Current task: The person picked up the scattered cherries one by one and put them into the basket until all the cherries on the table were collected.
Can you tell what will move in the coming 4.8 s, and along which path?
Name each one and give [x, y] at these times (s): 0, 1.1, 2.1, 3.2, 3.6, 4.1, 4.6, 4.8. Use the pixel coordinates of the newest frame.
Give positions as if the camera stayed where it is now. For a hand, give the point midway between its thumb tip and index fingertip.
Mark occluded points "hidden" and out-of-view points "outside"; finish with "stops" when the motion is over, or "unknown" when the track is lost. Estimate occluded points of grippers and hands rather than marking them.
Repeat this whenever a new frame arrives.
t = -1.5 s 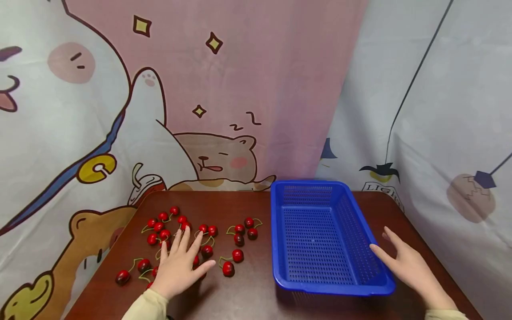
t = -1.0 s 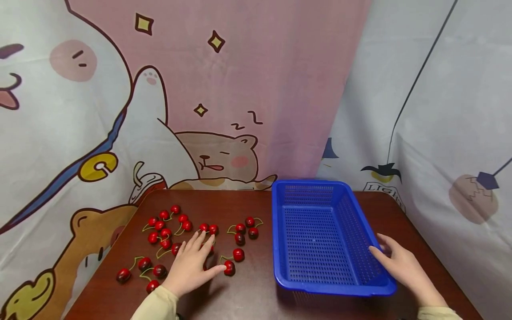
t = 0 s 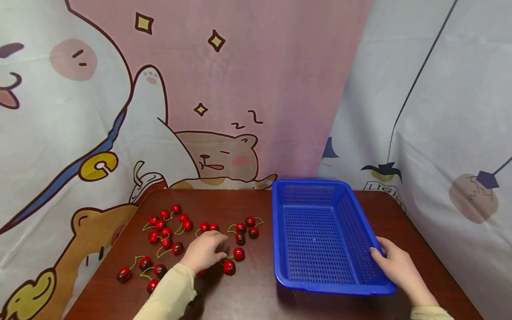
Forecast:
pair of red cherries: [234, 260] [234, 260] [241, 241] [302, 223] [319, 229] [326, 239] [318, 241] [317, 242]
left hand: [228, 249] [225, 256] [235, 240] [293, 218] [310, 223] [318, 228] [315, 234] [315, 234]

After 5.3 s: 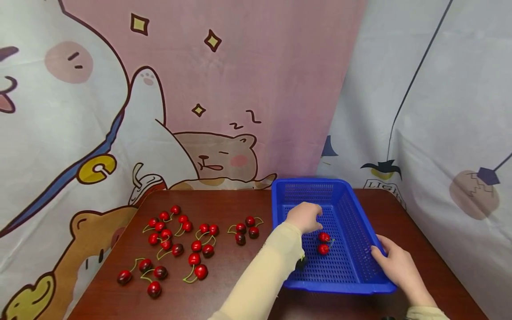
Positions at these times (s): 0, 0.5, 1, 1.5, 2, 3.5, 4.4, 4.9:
pair of red cherries: [241, 234] [241, 234] [241, 234] [241, 234] [241, 234] [243, 232] [253, 209] [279, 199]
left hand: [326, 222] [311, 196] [273, 192] [251, 204] [238, 218] [234, 227] [250, 202] [275, 191]

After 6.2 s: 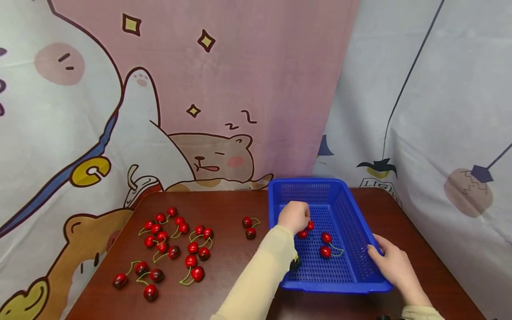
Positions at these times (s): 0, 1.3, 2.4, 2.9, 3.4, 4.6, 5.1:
pair of red cherries: [306, 229] [300, 242] stops
pair of red cherries: [249, 228] [249, 228] [249, 228] hidden hidden hidden [254, 238]
left hand: [310, 221] [313, 209] [264, 195] [261, 213] [261, 223] [257, 222] [259, 227]

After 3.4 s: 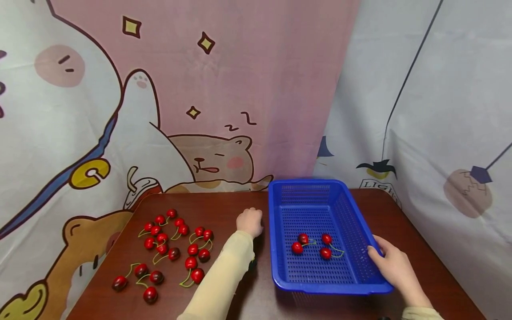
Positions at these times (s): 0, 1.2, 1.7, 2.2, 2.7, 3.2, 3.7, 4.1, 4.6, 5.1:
pair of red cherries: hidden hidden [255, 239] [257, 220] [271, 200] [297, 200] [317, 225] [317, 243] [313, 260] [314, 260]
left hand: [261, 224] [257, 223] [259, 229] [262, 208] [276, 186] [303, 187] [325, 212] [328, 233] [322, 250] [323, 250]

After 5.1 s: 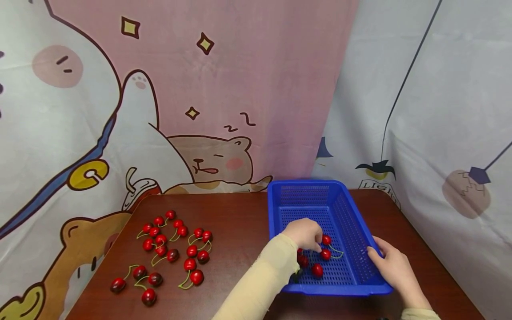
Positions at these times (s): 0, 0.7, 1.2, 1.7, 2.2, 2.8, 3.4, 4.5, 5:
pair of red cherries: [203, 235] [203, 235] [203, 235] [203, 235] [203, 235] [203, 235] [203, 235] [204, 235] [212, 218]
left hand: [323, 250] [320, 217] [294, 196] [270, 204] [247, 217] [210, 227] [195, 238] [191, 238] [201, 219]

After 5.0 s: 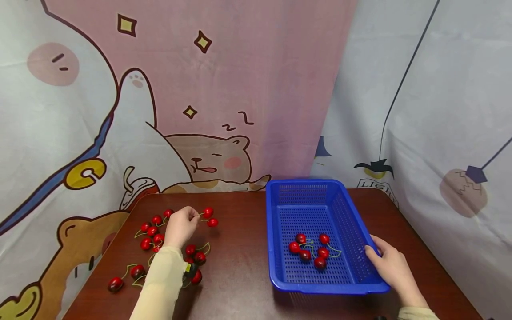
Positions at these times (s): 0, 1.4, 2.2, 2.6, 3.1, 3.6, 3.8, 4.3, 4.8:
pair of red cherries: [210, 218] [293, 204] [296, 224] [294, 230] [292, 232] [285, 230] stops
left hand: [199, 219] [292, 191] [298, 213] [296, 217] [299, 216] [302, 203] [297, 198] [254, 200] [224, 223]

